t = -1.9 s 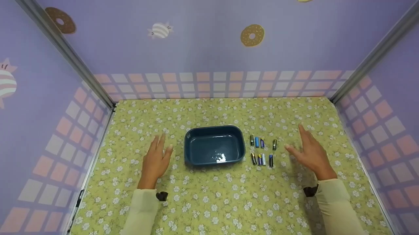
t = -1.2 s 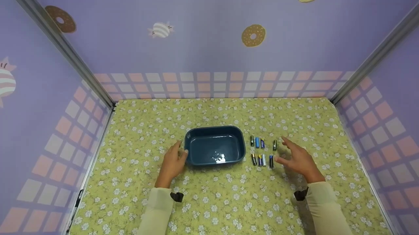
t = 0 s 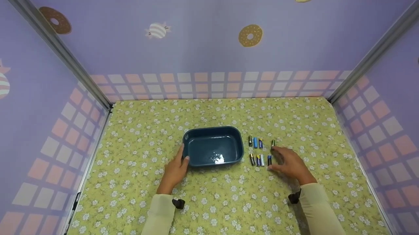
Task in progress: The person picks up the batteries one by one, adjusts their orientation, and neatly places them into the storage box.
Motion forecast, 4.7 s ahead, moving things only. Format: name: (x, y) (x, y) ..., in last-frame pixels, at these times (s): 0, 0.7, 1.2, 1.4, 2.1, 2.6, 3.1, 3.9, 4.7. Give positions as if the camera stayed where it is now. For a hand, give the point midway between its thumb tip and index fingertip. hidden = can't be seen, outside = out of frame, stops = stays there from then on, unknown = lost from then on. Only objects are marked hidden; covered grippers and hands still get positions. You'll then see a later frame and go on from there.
blue and black battery: (269, 161) (269, 161) (270, 161) (269, 161) (270, 160) (270, 159) (268, 154) (256, 146) (239, 139)
right hand: (268, 154) (266, 158) (265, 159) (265, 158) (265, 159) (265, 157) (263, 152) (252, 144) (235, 138)

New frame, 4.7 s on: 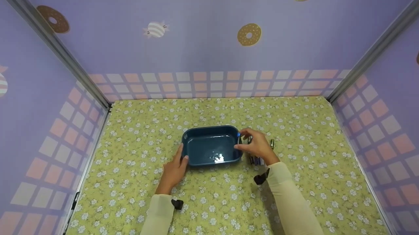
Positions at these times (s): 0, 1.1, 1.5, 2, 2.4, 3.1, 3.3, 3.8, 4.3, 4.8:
blue and black battery: (238, 138) (211, 137) (202, 137) (194, 136) (192, 141) (189, 148) stops
right hand: (234, 137) (208, 136) (198, 136) (191, 136) (188, 140) (185, 147) (185, 147) (184, 148) (185, 148) (187, 145)

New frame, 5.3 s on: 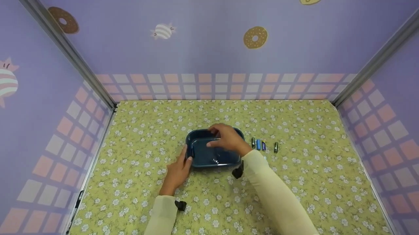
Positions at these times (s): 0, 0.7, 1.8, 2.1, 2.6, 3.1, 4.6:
right hand: (206, 134) (243, 129) (265, 148) (264, 153) (262, 157) stops

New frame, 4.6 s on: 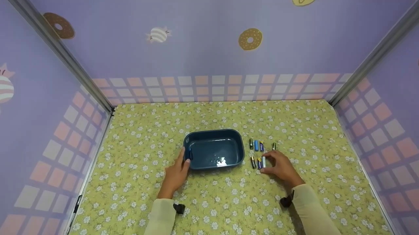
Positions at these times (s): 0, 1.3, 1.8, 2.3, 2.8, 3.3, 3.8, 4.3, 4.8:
pale blue-white battery: (264, 162) (257, 150) (243, 146) (230, 140) (219, 138) (206, 141) (197, 144) (194, 147) (194, 150)
right hand: (259, 160) (251, 148) (238, 144) (224, 139) (214, 138) (202, 139) (194, 142) (190, 146) (189, 149)

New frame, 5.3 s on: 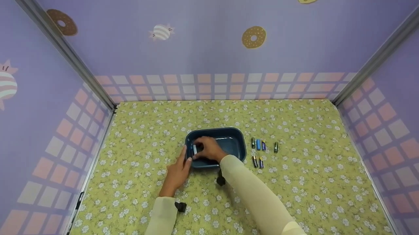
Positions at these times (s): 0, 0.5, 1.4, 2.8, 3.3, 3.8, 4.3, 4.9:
right hand: (191, 148) (190, 149) (207, 139) (264, 131) (271, 139) (271, 143) stops

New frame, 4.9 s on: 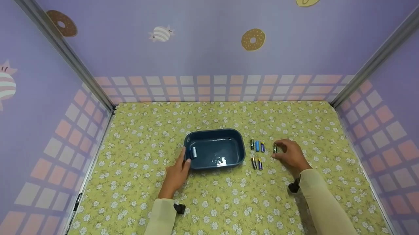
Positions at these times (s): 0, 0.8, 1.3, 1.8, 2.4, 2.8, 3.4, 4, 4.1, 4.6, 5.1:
dark green and gold battery: (275, 149) (273, 148) (267, 146) (259, 145) (250, 141) (242, 139) (228, 137) (213, 138) (211, 139) (204, 142) (199, 145)
right hand: (270, 146) (268, 146) (262, 144) (254, 142) (245, 139) (237, 137) (222, 135) (209, 136) (207, 137) (200, 141) (195, 143)

